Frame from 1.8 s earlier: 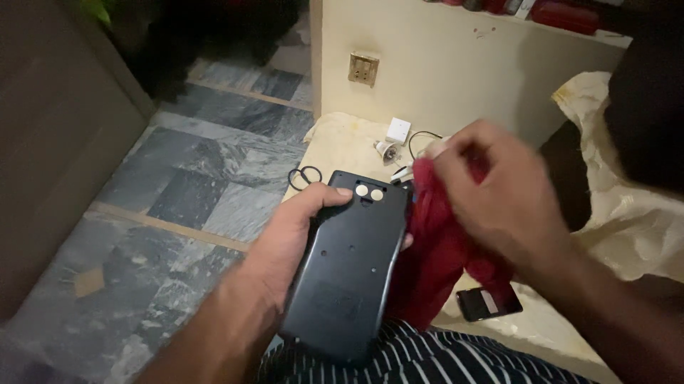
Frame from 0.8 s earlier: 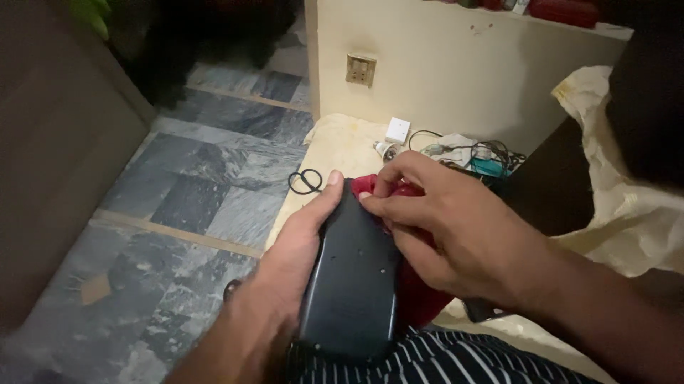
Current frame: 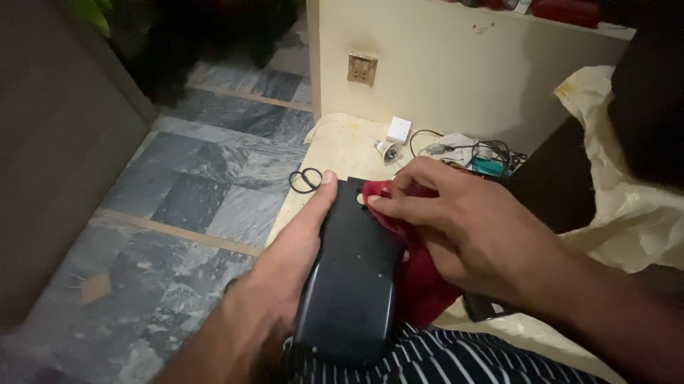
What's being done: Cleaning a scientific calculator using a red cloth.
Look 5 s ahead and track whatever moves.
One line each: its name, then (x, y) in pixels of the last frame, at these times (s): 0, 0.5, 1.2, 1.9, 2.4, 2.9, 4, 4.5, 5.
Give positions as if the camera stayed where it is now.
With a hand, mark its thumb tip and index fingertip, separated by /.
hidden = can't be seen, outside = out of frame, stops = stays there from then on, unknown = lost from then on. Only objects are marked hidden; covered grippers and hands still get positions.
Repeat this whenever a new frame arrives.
black scientific calculator: (348, 271) (348, 273) (345, 275) (350, 269) (350, 275) (352, 278) (351, 287) stops
red cloth: (422, 267) (416, 272) (419, 270) (438, 269) (447, 271) (454, 269) (464, 276) (464, 277) (455, 278)
silver button battery: (361, 198) (359, 199) (356, 201) (363, 195) (367, 200) (371, 205) (370, 213) (373, 214) (363, 208)
silver button battery: hidden hidden hidden (378, 199) (380, 203) (385, 211) (384, 218) (381, 216) (378, 214)
left hand: (332, 177)/(380, 212) (331, 182)/(374, 214) (328, 181)/(374, 217) (335, 170)/(382, 206) (339, 177)/(380, 213) (343, 182)/(377, 218) (371, 216)/(381, 229) (366, 217)/(378, 236) (356, 214)/(367, 232)
right hand: (417, 230)/(373, 207) (401, 231)/(364, 211) (411, 234)/(372, 210) (409, 190)/(412, 179) (384, 207)/(397, 194) (390, 207)/(398, 206) (399, 209)/(395, 213) (391, 213)/(398, 219) (391, 204)/(392, 217)

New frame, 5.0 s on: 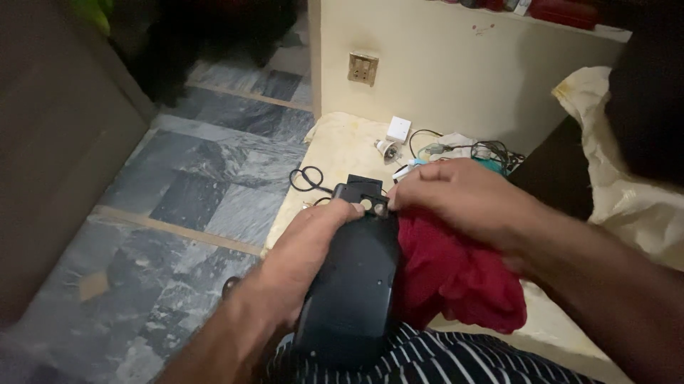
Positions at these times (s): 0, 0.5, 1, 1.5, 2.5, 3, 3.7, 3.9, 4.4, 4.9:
black scientific calculator: (351, 277) (362, 251) (386, 249) (366, 210) (376, 234) (384, 250) (386, 266) (386, 265) (381, 265) (375, 257)
red cloth: (454, 272) (472, 309) (473, 302) (418, 279) (482, 292) (468, 229) (463, 291) (475, 285) (462, 273) (481, 260)
silver button battery: (366, 204) (348, 184) (348, 200) hidden hidden hidden hidden hidden hidden hidden
silver button battery: (379, 209) (363, 184) (357, 193) hidden hidden hidden hidden hidden hidden hidden
left hand: (358, 209)/(369, 227) (315, 165)/(370, 195) (321, 184)/(332, 182) (299, 173)/(369, 158) (320, 156)/(391, 174) (339, 168)/(406, 192) (351, 175)/(399, 199) (353, 175)/(396, 205) (352, 179)/(393, 204) (346, 174)/(391, 205)
right hand: (393, 199)/(393, 213) (373, 242)/(390, 269) (384, 253)/(401, 258) (406, 258)/(374, 219) (397, 209)/(383, 222) (434, 145)/(447, 155) (409, 215)/(396, 195) (407, 202)/(399, 195) (419, 207)/(390, 199) (409, 185)/(402, 197)

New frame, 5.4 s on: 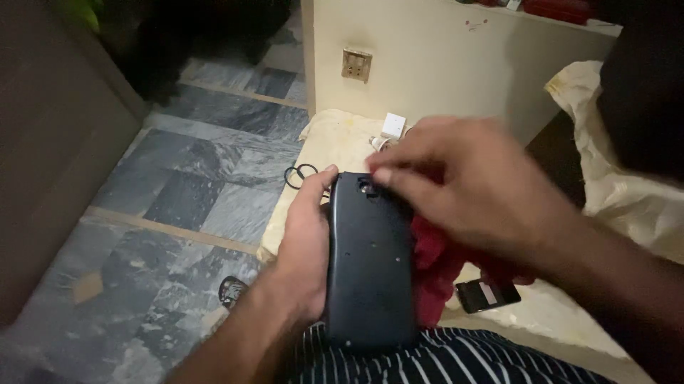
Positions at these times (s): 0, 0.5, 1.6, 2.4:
black scientific calculator: (370, 259) (373, 266) (354, 231) (371, 224)
red cloth: (444, 261) (438, 282) (445, 293) (444, 304)
left hand: (330, 168)/(398, 198) (337, 179)/(385, 208) (297, 173)/(374, 159) (311, 165)/(390, 156)
right hand: (388, 176)/(378, 162) (387, 213)/(370, 204) (380, 242)/(362, 223) (385, 242)/(379, 224)

